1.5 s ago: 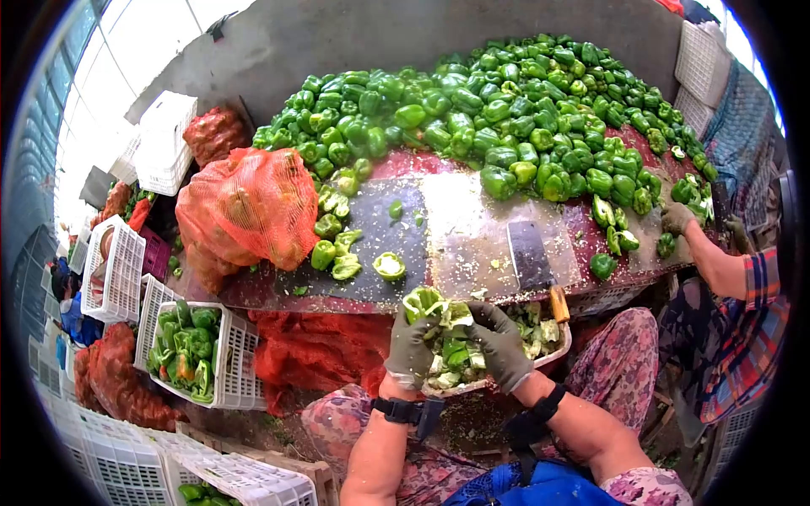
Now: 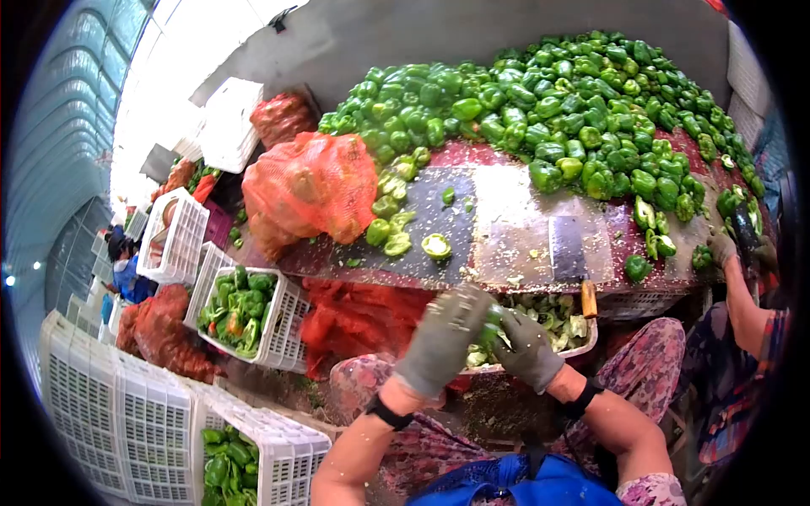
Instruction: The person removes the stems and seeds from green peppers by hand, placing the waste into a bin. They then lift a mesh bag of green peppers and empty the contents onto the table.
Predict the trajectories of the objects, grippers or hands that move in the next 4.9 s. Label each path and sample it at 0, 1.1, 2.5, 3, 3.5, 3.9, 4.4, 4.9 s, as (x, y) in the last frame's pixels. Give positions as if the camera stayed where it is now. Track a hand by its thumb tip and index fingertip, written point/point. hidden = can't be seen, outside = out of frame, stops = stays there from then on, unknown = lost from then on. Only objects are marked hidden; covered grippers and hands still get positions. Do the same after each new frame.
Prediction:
cleaver with wooden handle: (571, 256) (567, 250) (464, 259) (525, 247) stops
cut green pepper: (435, 247) (435, 247) (440, 245) (470, 248) (486, 264) (481, 269) (452, 272) (405, 260)
left hand: (470, 329)/(488, 295) (408, 270)/(394, 248) (434, 248)/(427, 251) (459, 247)/(464, 240) (475, 273)/(477, 258) (460, 270)/(465, 264) (439, 272)/(451, 265) (397, 258)/(404, 253)
right hand: (493, 341)/(491, 324) (578, 286)/(587, 257) (481, 274)/(484, 260) (524, 257)/(530, 249) (477, 263)/(475, 269) (479, 275)/(472, 271) (481, 314)/(486, 294) (426, 265)/(426, 261)

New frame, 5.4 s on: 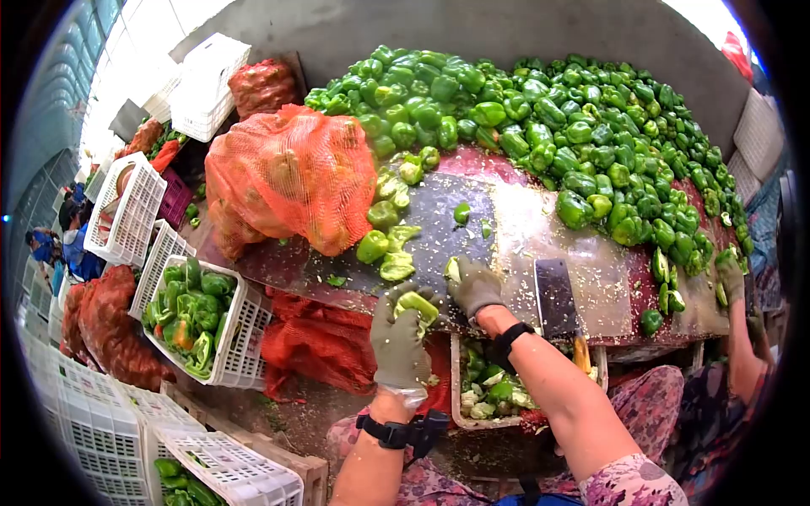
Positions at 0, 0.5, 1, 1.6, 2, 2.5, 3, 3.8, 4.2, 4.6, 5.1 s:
cut green pepper: (416, 307) (456, 335) (465, 332) (476, 316) (482, 306) (489, 294) (498, 315) (502, 328) (517, 325) (506, 327) (467, 343)
green pepper half: (453, 269) (477, 300) (499, 320) (517, 304) (518, 319) (507, 317) (533, 310) (530, 324) (536, 329) (532, 334) hidden
left hand: (412, 307)/(413, 286) (458, 308)/(463, 291) (491, 330)/(491, 301) (493, 316)/(497, 305) (518, 320)/(522, 304) (500, 323)/(504, 307) (507, 337)/(512, 312) (523, 336)/(525, 315) (519, 332)/(524, 304) (502, 327)/(511, 314) (461, 321)/(463, 298)
right hand: (450, 284)/(460, 267) (479, 319)/(469, 298) (497, 339)/(487, 315) (511, 309)/(516, 300) (518, 333)/(517, 312) (514, 334)/(503, 317) (550, 308)/(524, 305) (528, 341)/(528, 314) (531, 344)/(533, 317) (527, 348)/(534, 330) (517, 411)/(525, 400)

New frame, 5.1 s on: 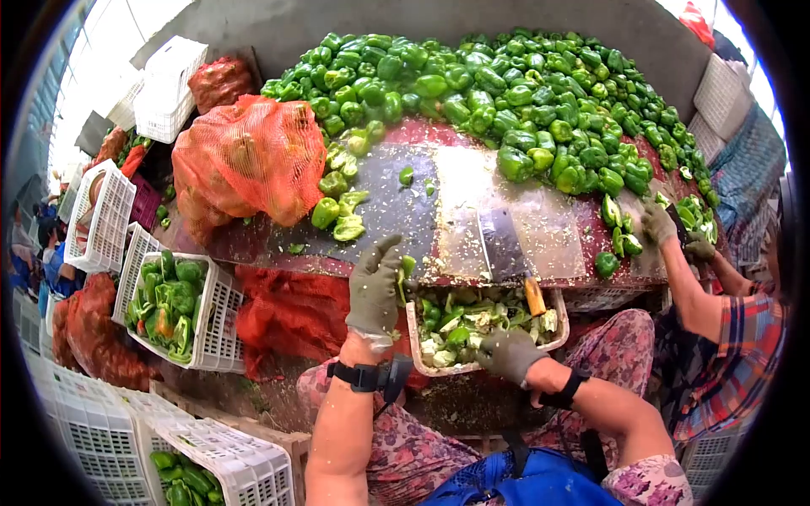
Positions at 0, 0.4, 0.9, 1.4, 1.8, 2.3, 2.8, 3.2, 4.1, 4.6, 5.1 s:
cut green pepper: (405, 276) (395, 273) (393, 280) (388, 278) (388, 281) (417, 344) hidden hidden hidden hidden hidden
light green pepper: (325, 213) (325, 213) (325, 213) (325, 213) (325, 213) (325, 213) (325, 213) (325, 213) (325, 213) (404, 196) (404, 196)
left hand: (395, 254)/(397, 235) (384, 245)/(389, 237) (380, 252)/(385, 246) (374, 252)/(380, 245) (380, 257)/(387, 252) (407, 318)/(415, 310) (177, 486)/(166, 486) (300, 402)/(274, 376) (327, 215)/(320, 214) (370, 187)/(361, 176) (340, 195)/(330, 176)
right hand: (473, 351)/(482, 341) (451, 314)/(459, 309) (442, 318)/(440, 309) (432, 309)/(438, 302) (461, 332)/(451, 314) (506, 310)/(493, 305) (518, 322)/(508, 318) (525, 322)/(525, 306) (528, 293)/(537, 267) (525, 288)/(532, 258) (518, 282)/(527, 259)

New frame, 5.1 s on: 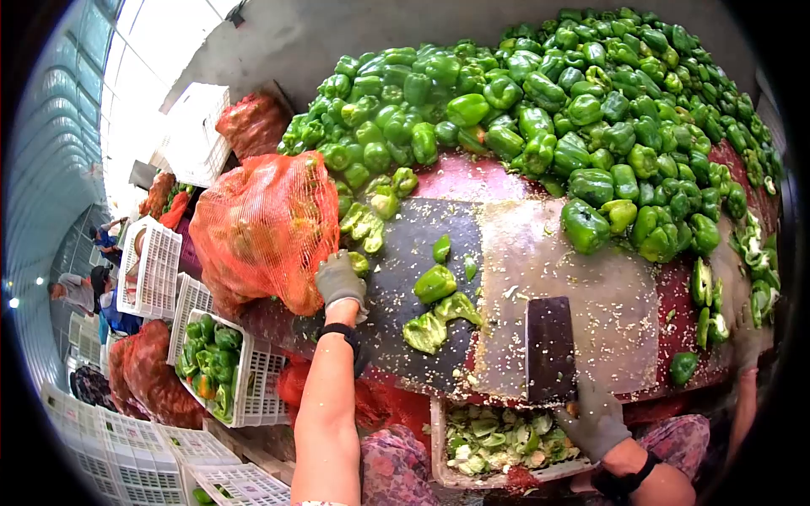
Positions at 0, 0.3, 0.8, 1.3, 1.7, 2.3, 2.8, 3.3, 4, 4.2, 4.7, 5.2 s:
cleaver with wooden handle: (552, 354) (552, 354) (553, 357) (563, 369) (566, 362) (531, 374) (523, 356) (602, 345) (586, 363) stops
whole green pepper: (356, 264) (389, 291) (423, 334) (482, 370) (510, 365) (506, 364) (518, 373) (536, 357) stops
light green pepper: (434, 283) (434, 283) (434, 283) (434, 283) (434, 283) (434, 283) (434, 283) (434, 283) (445, 282) (439, 281) (458, 310) (486, 461)
left hand: (359, 280)/(345, 258) (390, 295)/(384, 286) (404, 328)/(421, 323) (457, 381)/(471, 367) (503, 369)/(493, 359) (501, 364)/(489, 358) (510, 387)/(502, 375) (498, 402)/(490, 393) (454, 293)/(431, 264) (450, 288)/(427, 270) (435, 303)/(453, 294) (437, 315)/(426, 290)
right hand: (562, 414)/(581, 383) (566, 411)/(582, 383) (572, 409)/(586, 385) (570, 420)/(563, 404) (575, 429)/(581, 406) (556, 436)/(562, 411) (533, 408)/(538, 397) (605, 404)/(609, 389) (597, 412)/(602, 401) (596, 412)/(602, 398) (593, 415)/(599, 402) (591, 417)/(597, 402)

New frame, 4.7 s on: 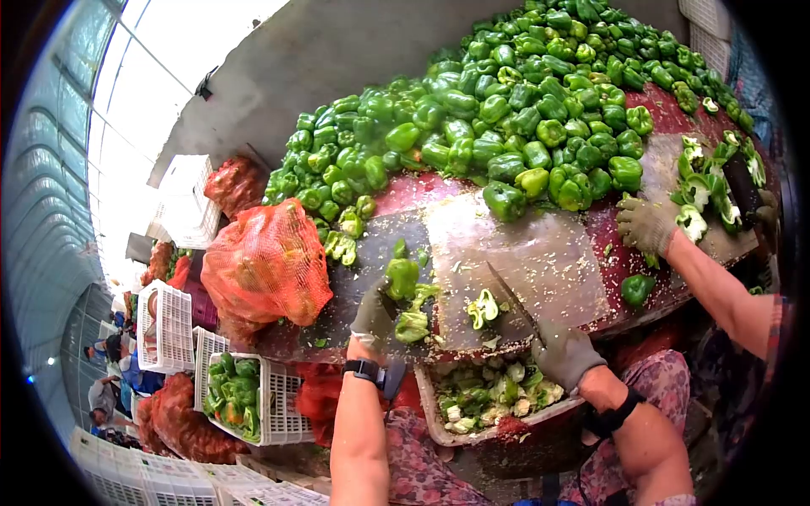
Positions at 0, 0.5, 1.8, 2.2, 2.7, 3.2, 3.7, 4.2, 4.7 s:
cleaver with wooden handle: (518, 304) (516, 304) (519, 282) stops
whole green pepper: (482, 309) (482, 309) (500, 315) (501, 313) (500, 328) (494, 328) (505, 337) (517, 322) (495, 333)
light green pepper: (401, 278) (455, 397) hidden hidden hidden hidden hidden hidden hidden
left hand: (387, 279)/(403, 273) (402, 297)/(390, 281) (493, 316)/(485, 303) (495, 316)/(495, 320) (499, 338)/(484, 333) (493, 337)/(482, 335) (491, 341)/(494, 326) (509, 398)/(500, 393) (481, 343)/(489, 330)
right hand: (538, 342)/(543, 331) (536, 343)/(541, 331) (534, 319)/(541, 304) (508, 331)/(517, 297) (506, 342)/(505, 314) (501, 343)/(497, 316) (517, 332)/(513, 309) (524, 312)/(515, 302) (523, 318)/(504, 307)

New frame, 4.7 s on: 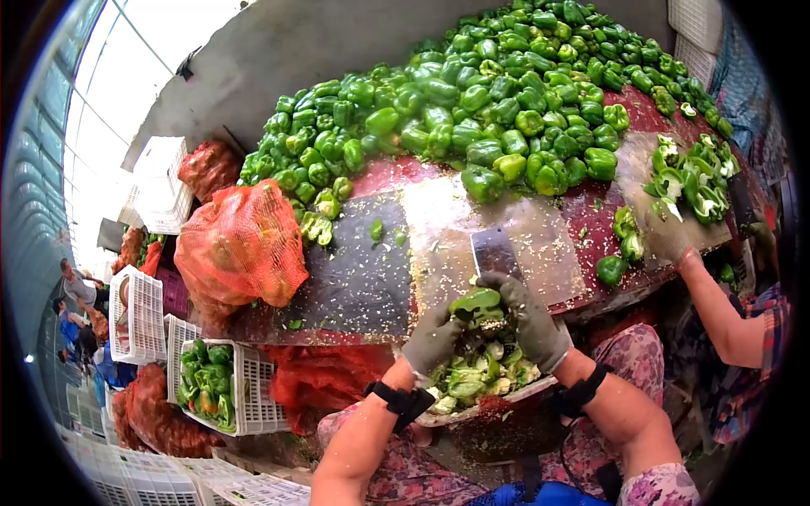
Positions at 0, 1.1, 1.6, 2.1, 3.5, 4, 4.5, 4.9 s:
whole green pepper: (477, 305) (323, 439) outside hidden hidden hidden hidden hidden
left hand: (464, 316)/(470, 304) (321, 452)/(297, 434) outside outside outside outside (178, 374)/(187, 384) (174, 264)/(180, 275)
right hand: (507, 286)/(487, 278) (501, 355)/(491, 344) (496, 365)/(488, 357) (474, 395)/(471, 385) (293, 385)/(315, 379) (287, 358)/(308, 353) (274, 296)/(281, 306) (218, 259)/(218, 280)

